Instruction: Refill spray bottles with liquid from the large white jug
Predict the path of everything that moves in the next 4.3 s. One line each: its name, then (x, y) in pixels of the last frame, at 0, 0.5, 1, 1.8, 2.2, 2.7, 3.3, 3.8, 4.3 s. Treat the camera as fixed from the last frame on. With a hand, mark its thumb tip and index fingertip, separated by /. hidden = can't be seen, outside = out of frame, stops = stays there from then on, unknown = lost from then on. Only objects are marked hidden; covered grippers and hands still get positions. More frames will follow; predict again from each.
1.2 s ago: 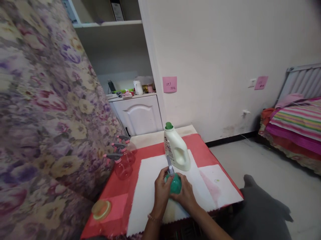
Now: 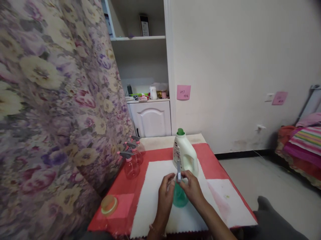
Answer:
left hand: (174, 180)/(175, 174) (180, 170)/(178, 176) (180, 171)/(179, 176) (179, 171)/(179, 177) (181, 169)/(178, 176) (181, 169)/(178, 177) stops

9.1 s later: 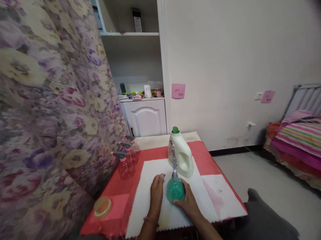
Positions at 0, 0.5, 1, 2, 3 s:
green translucent spray bottle: (176, 191) (176, 189) (176, 190) (177, 186) (179, 184)
left hand: (163, 174)/(166, 177) (163, 187)/(164, 189) (163, 188)/(164, 189) (168, 193)/(170, 185) (165, 189)/(167, 188)
right hand: (175, 202)/(180, 180) (177, 202)/(177, 176) (177, 200)/(178, 179) (183, 192)/(183, 178) (177, 192)/(185, 175)

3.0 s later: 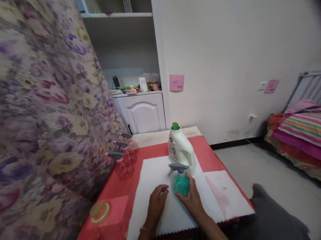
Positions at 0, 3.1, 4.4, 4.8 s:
green translucent spray bottle: (182, 185) (197, 136) stops
grey spray head with pale green collar: (179, 168) (197, 125) stops
pink translucent spray bottle: (124, 169) (124, 169) hidden (132, 173)
grey spray head with pink nozzle and collar: (116, 156) (116, 156) hidden (126, 159)
right hand: (180, 193)/(187, 173) (196, 185)/(194, 180) unknown

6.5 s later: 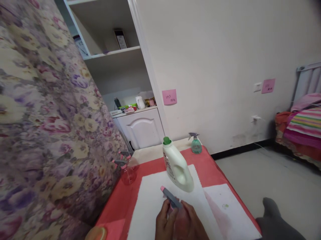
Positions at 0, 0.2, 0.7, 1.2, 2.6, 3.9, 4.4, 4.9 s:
pink translucent spray bottle: (182, 222) (180, 221) (179, 221) (180, 222) (184, 228) (183, 230) (182, 228) (182, 225)
grey spray head with pink nozzle and collar: (171, 198) (170, 199) (171, 202) (170, 201) (168, 200) (163, 199) stops
left hand: (176, 208)/(176, 200) (177, 208)/(172, 199) (175, 209)/(172, 203) (178, 207)/(174, 203) (177, 210)/(175, 203) (171, 206)/(169, 201) stops
right hand: (178, 238)/(179, 203) (177, 226)/(179, 203) (182, 220)/(181, 205) (180, 232)/(181, 204) outside/(184, 205) outside/(183, 209) outside/(185, 208) outside/(184, 207)

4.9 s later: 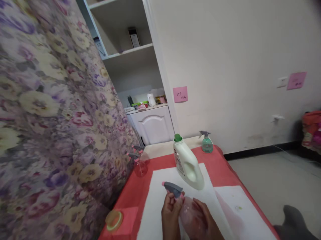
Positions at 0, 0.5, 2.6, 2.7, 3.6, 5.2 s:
pink translucent spray bottle: (192, 217) hidden hidden (173, 197) stops
grey spray head with pink nozzle and collar: (174, 190) (169, 188) (153, 186) stops
left hand: (182, 196)/(178, 195) (177, 195)/(176, 191) (156, 198)/(159, 192) (161, 201)/(164, 193) (170, 203)/(166, 185) (169, 207)/(166, 186)

